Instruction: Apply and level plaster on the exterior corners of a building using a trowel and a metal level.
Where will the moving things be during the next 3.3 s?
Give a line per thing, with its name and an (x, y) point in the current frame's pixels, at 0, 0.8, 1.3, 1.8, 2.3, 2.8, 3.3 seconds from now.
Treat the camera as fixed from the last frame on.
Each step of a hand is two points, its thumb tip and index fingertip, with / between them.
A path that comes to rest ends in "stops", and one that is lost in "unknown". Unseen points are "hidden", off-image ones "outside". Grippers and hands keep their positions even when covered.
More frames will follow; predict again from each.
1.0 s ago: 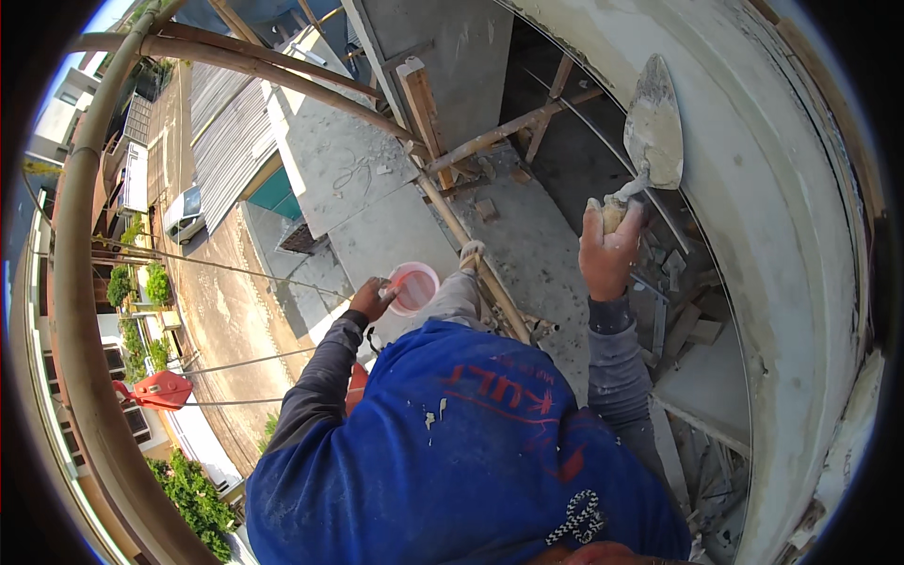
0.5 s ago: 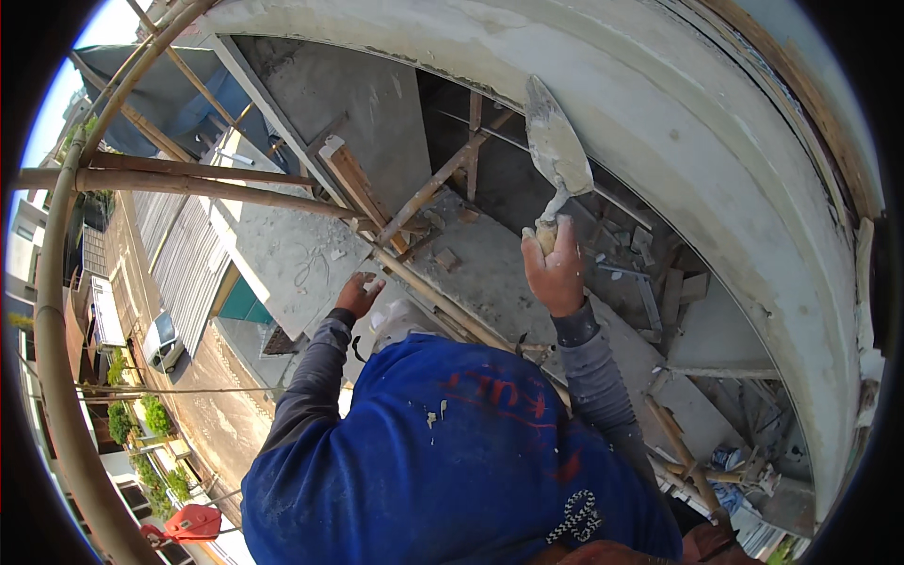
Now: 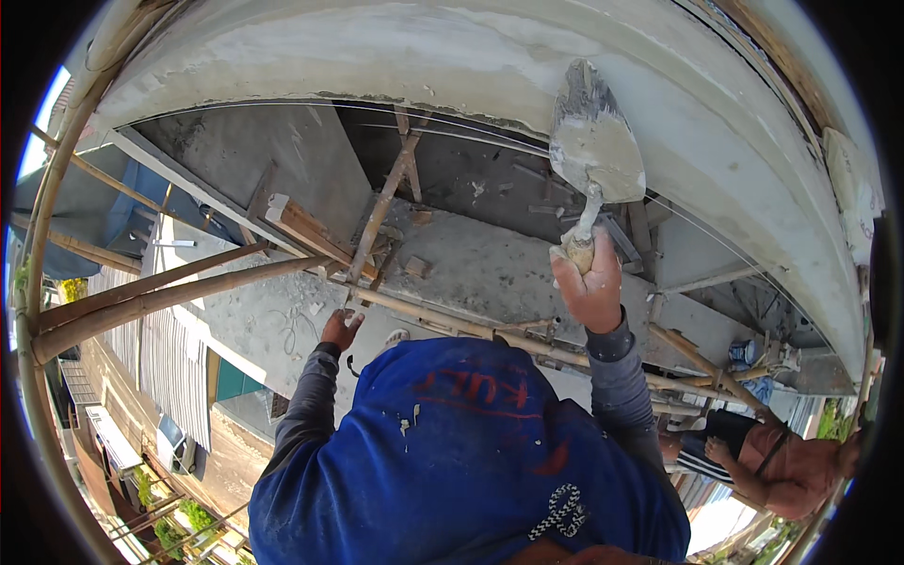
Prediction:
plaster-covered pointed trowel: (596, 153) (524, 108) (502, 108) (486, 106) (451, 86) (435, 92) (413, 88)
left hand: (362, 317)/(351, 313) (359, 323)/(351, 319) (357, 317)/(349, 311) (321, 237)/(320, 231) (347, 326)/(338, 322) stops
right hand: (557, 252)/(572, 237) (507, 221)/(520, 205) (489, 219)/(504, 204) (474, 211)/(490, 196) (448, 199)/(462, 181) (432, 198)/(447, 182) (412, 195)/(427, 176)

